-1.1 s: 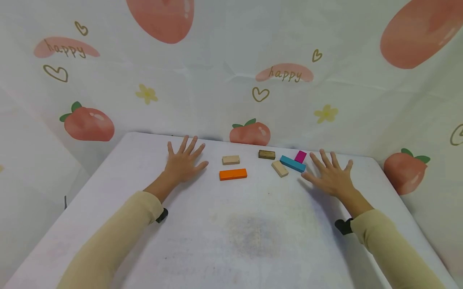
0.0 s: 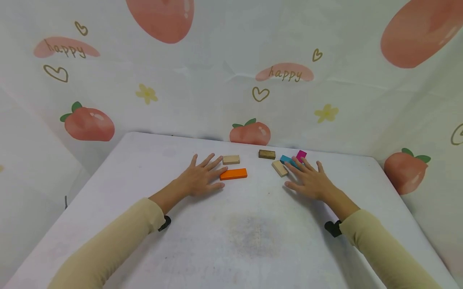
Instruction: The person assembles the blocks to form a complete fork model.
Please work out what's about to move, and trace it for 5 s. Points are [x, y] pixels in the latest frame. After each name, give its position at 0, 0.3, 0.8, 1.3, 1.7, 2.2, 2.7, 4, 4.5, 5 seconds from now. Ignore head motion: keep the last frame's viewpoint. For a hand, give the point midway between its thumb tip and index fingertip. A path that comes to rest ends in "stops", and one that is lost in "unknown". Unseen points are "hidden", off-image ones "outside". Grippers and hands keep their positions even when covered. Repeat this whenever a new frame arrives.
long orange block: [234, 174] [234, 174] [236, 177] [239, 180] [239, 179] [239, 179] [243, 180] hidden hidden [256, 188]
short pale wooden block: [280, 169] [280, 168] [281, 172] [280, 175] [281, 176] [279, 184] [272, 194] [256, 212] stops
left hand: [223, 177] [223, 179] [227, 187] [235, 184] [237, 180] [236, 181] [240, 182] unknown
right hand: [284, 174] [284, 177] [283, 181] [283, 177] [284, 180] [281, 189] [274, 199] [258, 219] stops

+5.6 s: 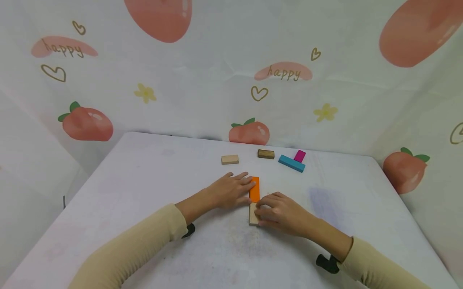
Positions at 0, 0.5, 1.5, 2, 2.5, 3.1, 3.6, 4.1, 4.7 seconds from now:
long blue block: [292, 164] [292, 164] [292, 164] [292, 164] [291, 163] [286, 165] [286, 165] [272, 168] [260, 171]
right hand: [255, 223] [255, 224] [256, 225] [281, 189] [297, 176] [292, 178] [293, 178] [279, 180] [268, 182]

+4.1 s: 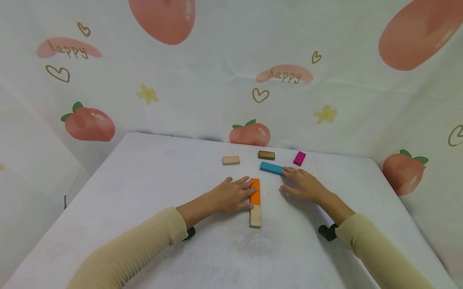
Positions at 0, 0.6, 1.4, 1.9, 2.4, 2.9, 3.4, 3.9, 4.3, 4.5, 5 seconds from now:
long blue block: [273, 169] [261, 172] [255, 175] stops
short magenta block: [300, 158] [300, 158] [300, 158] [300, 158] [300, 158] [300, 158] [299, 158] [294, 162] [290, 165] [285, 166] [276, 168]
right hand: [280, 181] [269, 183] [263, 186] [263, 186] [263, 187] [277, 174] [297, 166] [294, 171] [289, 175] [284, 177] [276, 179]

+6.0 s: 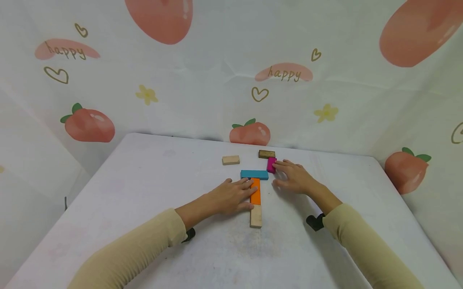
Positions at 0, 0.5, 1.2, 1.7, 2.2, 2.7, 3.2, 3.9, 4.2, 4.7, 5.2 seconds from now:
right hand: [271, 175] [268, 176] [263, 186] stops

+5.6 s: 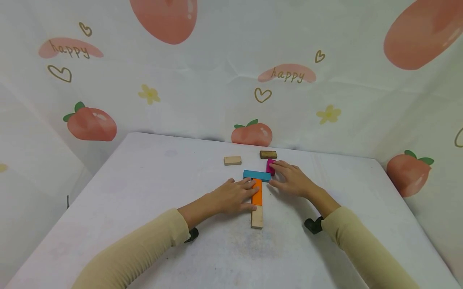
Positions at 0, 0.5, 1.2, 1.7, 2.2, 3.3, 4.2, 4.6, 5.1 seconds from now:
short brown block: [268, 154] [268, 154] [266, 154] [263, 154] [261, 155] [257, 163] stops
right hand: [269, 174] [267, 161] [260, 160] [257, 161] [258, 160] [258, 169] [257, 175] stops

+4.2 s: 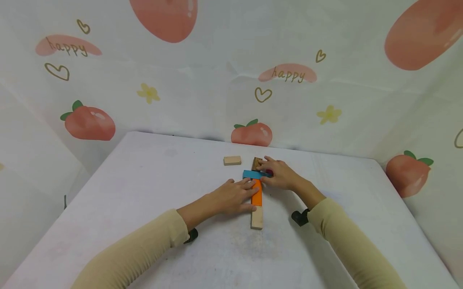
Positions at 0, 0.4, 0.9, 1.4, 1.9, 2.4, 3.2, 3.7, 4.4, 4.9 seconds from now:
right hand: [257, 175] [257, 175] [255, 174] [258, 172] [259, 171] [259, 172] [260, 180] [261, 190] [261, 198] [262, 197]

